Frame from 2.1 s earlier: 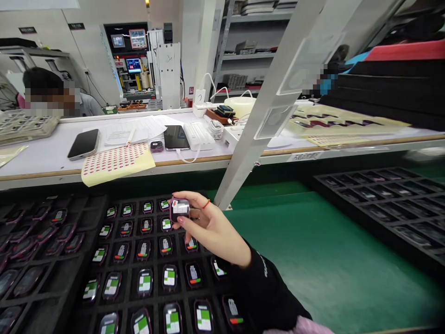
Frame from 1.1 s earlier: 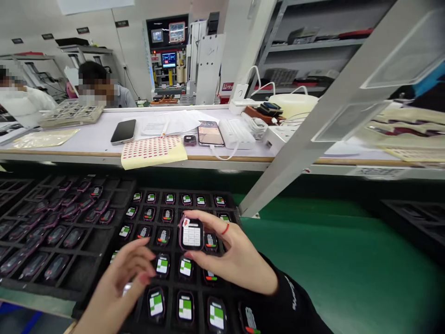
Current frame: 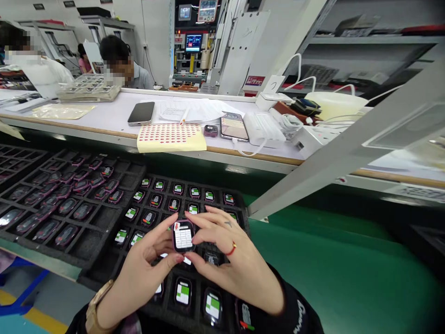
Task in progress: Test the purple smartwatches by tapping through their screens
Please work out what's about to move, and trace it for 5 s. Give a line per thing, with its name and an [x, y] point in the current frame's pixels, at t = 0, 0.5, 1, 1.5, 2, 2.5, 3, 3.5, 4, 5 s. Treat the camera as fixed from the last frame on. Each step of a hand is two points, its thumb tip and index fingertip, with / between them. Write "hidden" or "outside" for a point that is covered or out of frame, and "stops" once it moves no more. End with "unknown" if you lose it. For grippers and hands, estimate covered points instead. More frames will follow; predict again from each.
purple smartwatch: [184, 236] [183, 236] [189, 246] [187, 243] [187, 245] [188, 245] [185, 248] [185, 247] [185, 245] [181, 237]
clear protective film with red tab: [183, 235] [183, 236] [198, 219] [214, 201] [183, 221] stops
left hand: [181, 251]/[176, 216] [180, 251]/[177, 219] [188, 258]/[184, 223] [185, 255]/[181, 220] [184, 259]/[181, 220] [185, 260]/[180, 219] [186, 266]/[178, 219] [185, 262]/[180, 223] [185, 260]/[179, 222] [180, 250]/[178, 218]
right hand: [191, 246]/[193, 245] [193, 241]/[191, 250] [209, 222]/[209, 230] [217, 217]/[215, 219] [196, 229]/[183, 232] [195, 227]/[183, 232] [193, 228]/[184, 234] [193, 229]/[184, 235] [195, 224]/[183, 235] [189, 238]/[193, 242]

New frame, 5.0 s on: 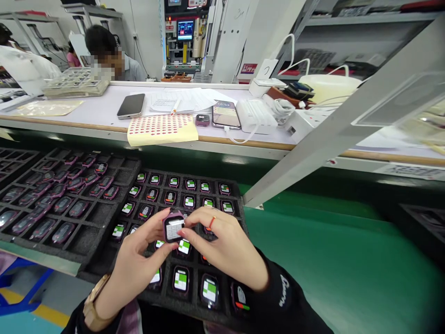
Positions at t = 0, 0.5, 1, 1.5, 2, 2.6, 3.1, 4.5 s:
clear protective film with red tab: [177, 212] [185, 221] [173, 209] [178, 214] [186, 216] [177, 205] [183, 215] [168, 205]
right hand: [182, 228]/[186, 232] [194, 216]/[196, 233] [184, 228]/[173, 221] [185, 227]/[178, 229] [194, 219]/[190, 229] [183, 230]/[170, 222] [187, 225]/[182, 229] [180, 225]/[167, 220]

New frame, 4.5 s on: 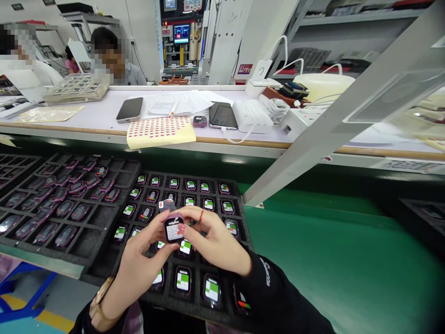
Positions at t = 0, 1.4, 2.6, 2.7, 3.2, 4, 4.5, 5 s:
purple smartwatch: [175, 229] [172, 227] [180, 221] [180, 220] [182, 210] [178, 217] [176, 225] [171, 225]
clear protective film with red tab: [168, 206] [165, 204] [174, 196] [175, 195] [230, 181] [212, 236] [200, 230] [185, 225]
left hand: [174, 242]/[168, 211] [171, 239]/[165, 209] [177, 231]/[174, 201] [177, 230]/[174, 200] [184, 219]/[176, 193] [185, 227]/[177, 206] [171, 225]/[177, 214] [161, 217]/[172, 214]
right hand: [180, 225]/[168, 220] [178, 238]/[164, 222] [189, 208]/[172, 213] [189, 208]/[173, 212] [239, 190]/[223, 192] [222, 236]/[221, 252] [202, 230]/[213, 234] [190, 226]/[192, 228]

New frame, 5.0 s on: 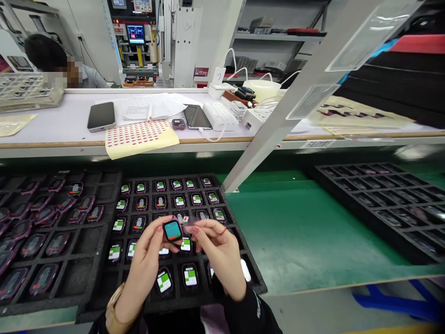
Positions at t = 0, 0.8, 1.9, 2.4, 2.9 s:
clear protective film with red tab: [188, 226] [184, 230] [176, 234] stops
left hand: [162, 225]/[170, 218] [163, 227]/[170, 220] [165, 230]/[172, 222] [172, 233]/[173, 222] [175, 234]/[172, 223]
right hand: [193, 226]/[194, 227] [189, 231]/[191, 235] [178, 235]/[182, 242] [179, 235]/[181, 242] [189, 228]/[186, 231]

